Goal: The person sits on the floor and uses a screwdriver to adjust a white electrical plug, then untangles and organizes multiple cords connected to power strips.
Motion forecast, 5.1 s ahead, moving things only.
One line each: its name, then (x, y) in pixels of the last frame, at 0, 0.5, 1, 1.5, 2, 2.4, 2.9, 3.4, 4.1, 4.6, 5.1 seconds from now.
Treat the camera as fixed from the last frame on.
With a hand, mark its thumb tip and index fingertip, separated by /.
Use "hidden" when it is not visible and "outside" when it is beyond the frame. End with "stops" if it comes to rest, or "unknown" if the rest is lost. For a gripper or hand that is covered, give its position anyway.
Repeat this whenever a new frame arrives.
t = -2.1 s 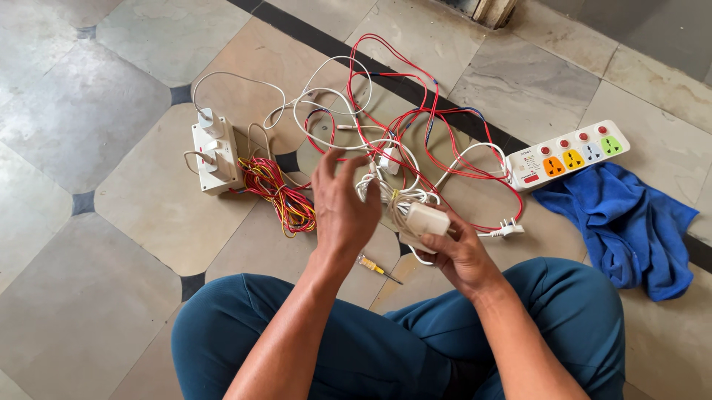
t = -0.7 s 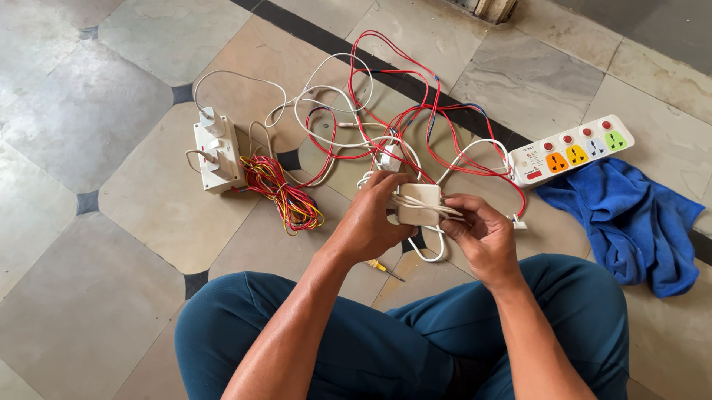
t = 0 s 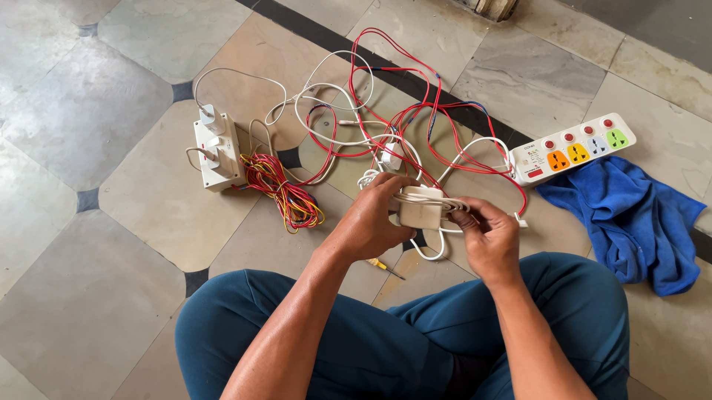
white power adapter with coiled cord: (422, 208) (423, 207) (414, 192) (415, 191) (425, 167) (451, 91) (464, 52) (458, 59) (476, 76) stops
left hand: (411, 235)/(416, 184) (417, 235)/(409, 179) (415, 221)/(396, 167) (416, 217)/(396, 168) (430, 188)/(406, 143) (448, 76)/(423, 71) (452, 29)/(441, 57) (441, 54)/(425, 52) (390, 105)/(384, 95) (301, 182)/(295, 165) (229, 176)/(214, 173)
right hand: (452, 211)/(451, 200) (448, 217)/(451, 208) (444, 216)/(453, 187) (443, 203)/(450, 193) (451, 163)/(428, 164) (464, 91)/(452, 90) (475, 42)/(476, 49) (474, 56)/(485, 56) (477, 110)/(481, 109) (383, 195)/(388, 187) (346, 222)/(353, 212)

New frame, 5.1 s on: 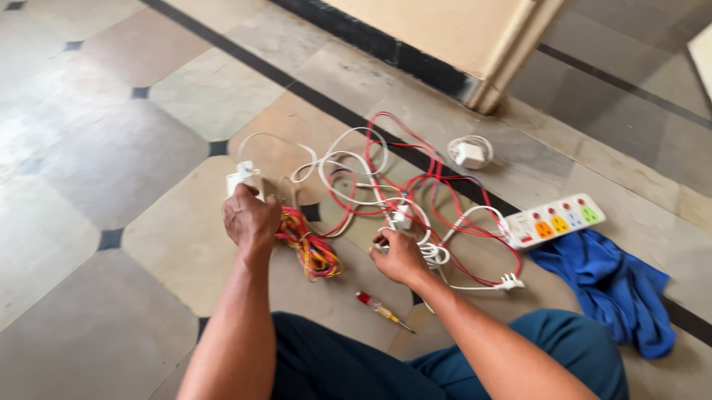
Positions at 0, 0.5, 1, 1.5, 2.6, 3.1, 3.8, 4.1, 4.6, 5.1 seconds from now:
bundled white power strip cord: (432, 254) (432, 254) (432, 254) (417, 228) (420, 242) (420, 242) (418, 238) (398, 231) (398, 231) (409, 235)
left hand: (270, 198)/(254, 194) (300, 214)/(246, 200) (287, 217)/(229, 213) (373, 213)/(358, 195) (360, 232)/(364, 226) (331, 185)/(328, 186) (385, 200)/(368, 179) (384, 215)/(376, 190) (378, 211)/(363, 189) (371, 185)/(367, 190)
right hand: (371, 248)/(376, 240) (357, 282)/(362, 257) (374, 282)/(378, 274) (423, 250)/(432, 236) (440, 238)/(450, 225) (517, 205)/(512, 213) (434, 240)/(437, 231) (448, 222)/(454, 219) (389, 231)/(394, 218) (373, 236)/(373, 212)

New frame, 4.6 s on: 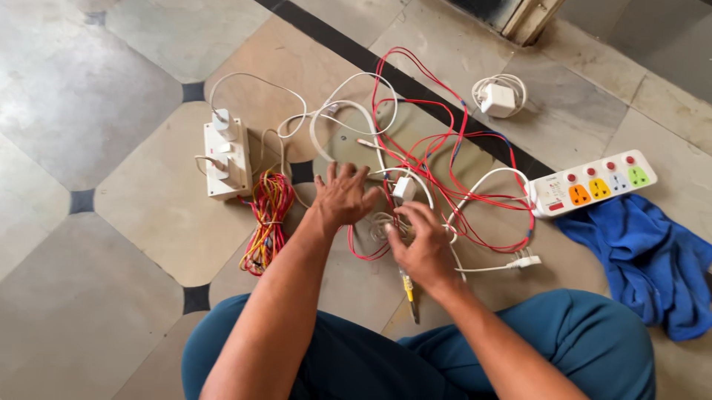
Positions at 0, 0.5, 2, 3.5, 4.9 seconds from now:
bundled white power strip cord: (387, 231) (416, 238) (431, 239) (421, 246) (422, 256)
beige charger cable with white plug: (281, 153) (281, 160) (331, 190) (358, 193) (361, 201)
left hand: (381, 196)/(365, 168) (374, 170)/(369, 174) (300, 166)/(286, 139) (341, 189)/(345, 191) (343, 200)/(341, 195)
right hand: (392, 226)/(399, 210) (374, 228)/(374, 199) (452, 225)/(461, 214) (449, 234)/(460, 219) (447, 234)/(453, 216)

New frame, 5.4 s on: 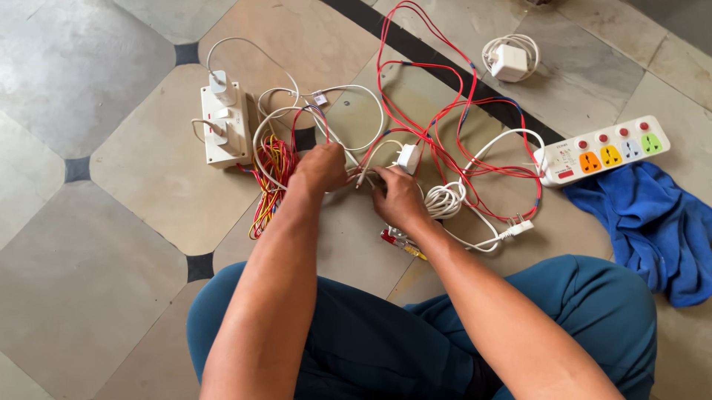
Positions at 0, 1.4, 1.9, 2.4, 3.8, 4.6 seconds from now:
beige charger cable with white plug: (362, 167) (326, 79) (349, 133) (371, 159) (346, 205) (334, 177)
left hand: (339, 168)/(337, 164) (307, 58)/(307, 60) (329, 93)/(331, 99) (312, 130)/(305, 111) (359, 186)/(340, 179) (334, 132)/(328, 126)
right hand: (375, 188)/(374, 165) (395, 164)/(409, 147) (373, 152)/(375, 148) (407, 159)/(403, 158) (377, 165)/(378, 162) (379, 177)/(382, 178)

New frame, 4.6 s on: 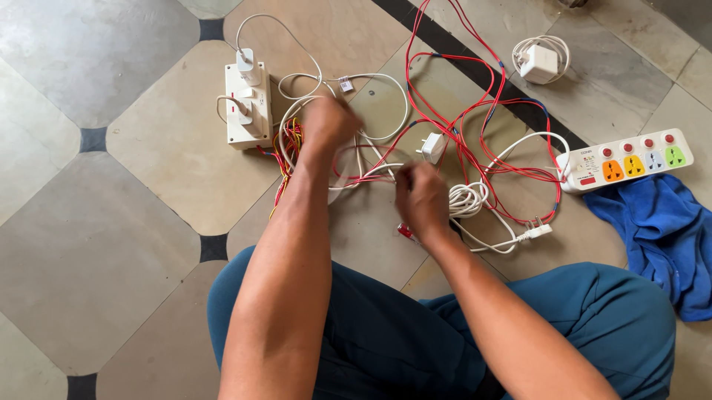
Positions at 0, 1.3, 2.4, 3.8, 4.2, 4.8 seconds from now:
beige charger cable with white plug: (350, 167) (349, 142) (360, 171) (353, 168) (346, 175) (343, 181)
left hand: (354, 122)/(347, 115) (356, 89)/(363, 70) (389, 174)/(384, 190) (342, 163)/(330, 159) (339, 139)/(328, 128) (319, 175)/(312, 150)
right hand: (399, 170)/(402, 172) (402, 205)/(393, 181) (396, 158)/(392, 153) (403, 185)/(401, 179) (405, 225)/(398, 220) (410, 220)/(407, 210)

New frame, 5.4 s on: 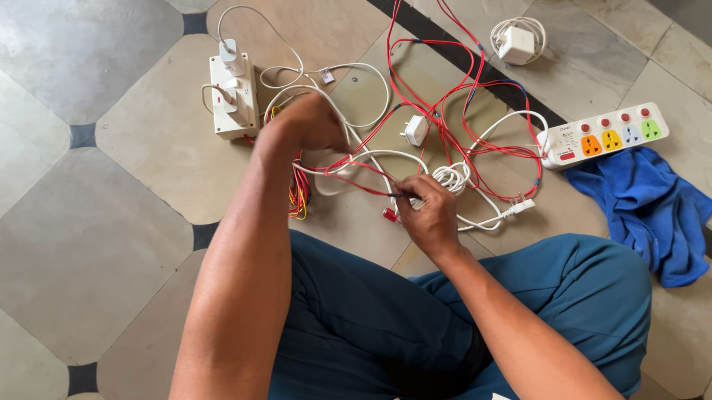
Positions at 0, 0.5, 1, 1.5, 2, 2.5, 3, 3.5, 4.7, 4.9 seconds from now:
beige charger cable with white plug: (334, 172) (371, 198) (365, 180) (369, 154) (298, 35) (348, 94) (313, 65) (313, 65) (322, 68) (317, 65)
left hand: (341, 150)/(335, 138) (355, 177)/(355, 166) (340, 140)/(332, 145) (359, 99)/(350, 114) (246, 8)/(254, 17) (310, 54)/(320, 59) (221, 114)/(196, 132) (263, 124)/(203, 87) (257, 122)/(256, 121) (255, 114)/(252, 119)
right hand: (399, 191)/(399, 185) (406, 176)/(409, 175) (404, 182)/(407, 180) (385, 213)/(384, 209) (386, 207)/(387, 176) (360, 128)/(356, 130) (338, 109)/(348, 83) (324, 154)/(328, 143) (253, 105)/(287, 88) (263, 102)/(290, 88)

